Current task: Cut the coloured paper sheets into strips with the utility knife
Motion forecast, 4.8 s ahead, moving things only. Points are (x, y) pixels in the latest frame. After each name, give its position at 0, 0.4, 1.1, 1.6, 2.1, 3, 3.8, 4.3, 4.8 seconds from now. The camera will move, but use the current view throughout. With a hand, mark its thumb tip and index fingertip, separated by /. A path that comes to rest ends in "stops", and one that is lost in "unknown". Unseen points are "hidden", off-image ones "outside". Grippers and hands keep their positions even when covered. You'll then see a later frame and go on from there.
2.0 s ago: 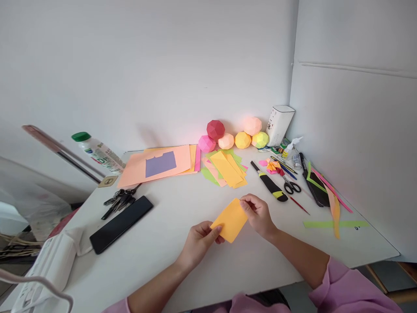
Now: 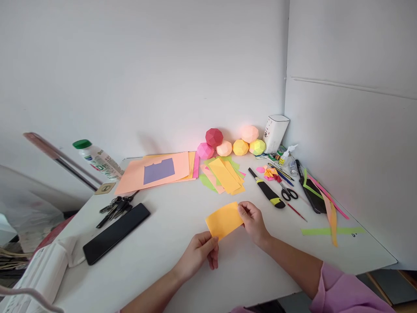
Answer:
yellow paper strip: (224, 221) (220, 219) (220, 260) (220, 260) (225, 267) (224, 267) (226, 268) (219, 219) (214, 235)
left hand: (221, 236)/(215, 252) (210, 221)/(212, 230) (217, 233)/(212, 244) (218, 235)/(212, 246) (224, 241)/(214, 250) (218, 246)/(211, 254) (218, 245)/(216, 254) (206, 221)/(224, 232) (210, 225)/(218, 223)
right hand: (238, 206)/(237, 211) (233, 209)/(234, 215) (231, 220)/(231, 227) (230, 221)/(235, 225) (223, 241)/(220, 237) (230, 238)/(229, 238) (226, 243)/(228, 242) (234, 230)/(230, 232) (227, 247)/(224, 252)

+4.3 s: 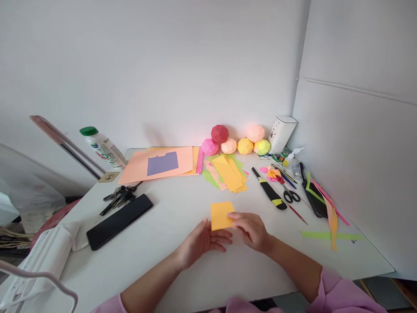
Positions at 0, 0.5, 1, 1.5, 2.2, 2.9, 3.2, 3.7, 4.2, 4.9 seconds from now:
yellow paper strip: (222, 216) (217, 231) (222, 230) (223, 232) (224, 233) (223, 233) (223, 233) (223, 233) (223, 233) (222, 230)
left hand: (210, 217)/(226, 228) (213, 221)/(221, 220) (219, 237)/(229, 221) (214, 245)/(229, 222) (211, 249)/(228, 224) (219, 234)/(227, 225) (220, 233)/(227, 226) (220, 232)/(228, 227) (220, 231)/(228, 227) (219, 228)/(225, 224)
right hand: (237, 227)/(232, 229) (229, 243)/(226, 248) (232, 223)/(232, 227) (232, 223)/(232, 228) (233, 224)/(231, 228) (234, 224)/(229, 228) (233, 224)/(228, 227) (233, 224)/(227, 227) (233, 224)/(227, 226) (230, 220)/(231, 227)

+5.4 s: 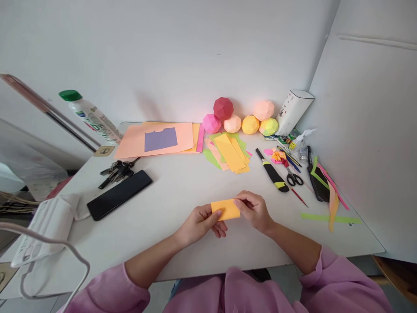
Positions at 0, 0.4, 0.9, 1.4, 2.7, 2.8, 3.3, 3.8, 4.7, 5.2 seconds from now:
yellow paper strip: (225, 210) (226, 209) (227, 208) (224, 205) (224, 203) (226, 206) (226, 205) (217, 195) (223, 205) (225, 204)
left hand: (223, 211)/(225, 217) (224, 213)/(224, 219) (225, 214)/(223, 221) (224, 211)/(219, 223) (224, 208)/(218, 219) (226, 212)/(220, 224) (226, 210)/(221, 220) (219, 201)/(215, 212) (227, 215)/(224, 216) (222, 219)/(220, 218)
right hand: (236, 200)/(236, 207) (236, 200)/(237, 207) (237, 199)/(238, 207) (227, 210)/(226, 208) (227, 217)/(226, 196) (225, 221)/(223, 198) (228, 219)/(227, 196) (236, 199)/(237, 185) (227, 214)/(224, 202) (230, 215)/(227, 198)

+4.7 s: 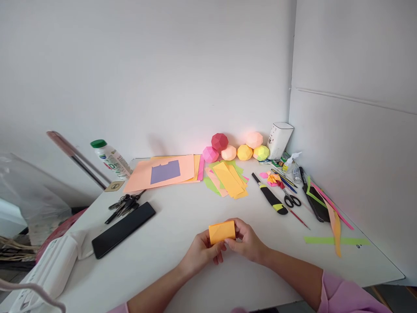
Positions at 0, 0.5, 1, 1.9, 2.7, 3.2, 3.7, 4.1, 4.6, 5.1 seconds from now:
yellow paper strip: (222, 232) (224, 231) (225, 231) (225, 231) (224, 234) (216, 226) (224, 236) (225, 235) (228, 232) (227, 253)
left hand: (227, 242)/(224, 244) (222, 247)/(220, 246) (220, 236)/(223, 240) (227, 241)/(225, 243) (227, 246)/(221, 250) (220, 238)/(215, 241) (224, 249)/(223, 248) (224, 251)/(224, 246) (217, 231)/(215, 234) (226, 242)/(219, 248)
right hand: (227, 241)/(223, 228) (229, 243)/(226, 224) (230, 241)/(227, 224) (229, 243)/(226, 226) (230, 247)/(226, 223) (235, 229)/(234, 212) (226, 249)/(223, 226) (228, 249)/(224, 224) (231, 244)/(226, 222) (227, 245)/(226, 243)

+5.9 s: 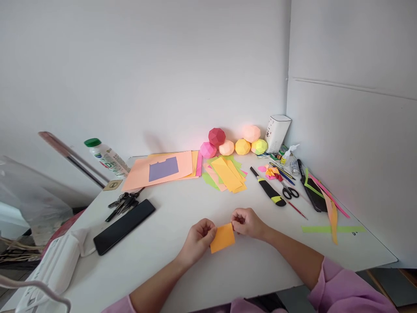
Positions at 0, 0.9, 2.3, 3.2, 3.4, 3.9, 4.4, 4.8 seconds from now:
yellow paper strip: (222, 237) (226, 230) (172, 199) stops
yellow paper strip: (226, 174) (226, 174) (226, 172) (234, 183) (232, 182) (210, 205) (213, 225) (219, 234)
pile of coloured paper strips: (224, 174) (224, 174) (224, 173) (233, 184) stops
left hand: (220, 227)/(213, 234) (220, 226)/(213, 233) (212, 216)/(212, 219) (212, 218)/(213, 221) (212, 218)/(213, 221) (210, 217)/(217, 210) (220, 237)/(226, 235) (216, 227)/(231, 232)
right hand: (232, 226)/(235, 225) (227, 221)/(230, 224) (215, 182)/(215, 171) (240, 199)/(240, 189) (240, 198)/(240, 192) (230, 216)/(227, 221) (221, 239)/(225, 241) (227, 224)/(226, 226)

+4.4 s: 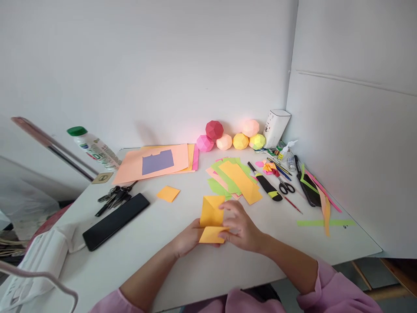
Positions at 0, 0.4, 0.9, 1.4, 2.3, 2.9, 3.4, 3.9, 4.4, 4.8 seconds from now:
yellow paper strip: (212, 221) (219, 230) (218, 228) (214, 234) (215, 235) (215, 235) (215, 233) (215, 233) (215, 236) (217, 245)
left hand: (218, 232)/(224, 230) (214, 222)/(229, 227) (218, 223)/(218, 226) (214, 221)/(216, 224) (211, 218)/(211, 227) (210, 218)/(212, 223) (209, 218)/(209, 221) (209, 217)/(209, 222) (211, 220)/(212, 226) (218, 227)/(218, 232)
right hand: (219, 234)/(223, 236) (225, 219)/(224, 221) (224, 219)/(223, 217) (222, 222)/(222, 225) (222, 224)/(221, 226) (223, 222)/(222, 226) (224, 218)/(224, 223) (224, 218)/(224, 224) (222, 223)/(222, 222) (221, 227)/(221, 232)

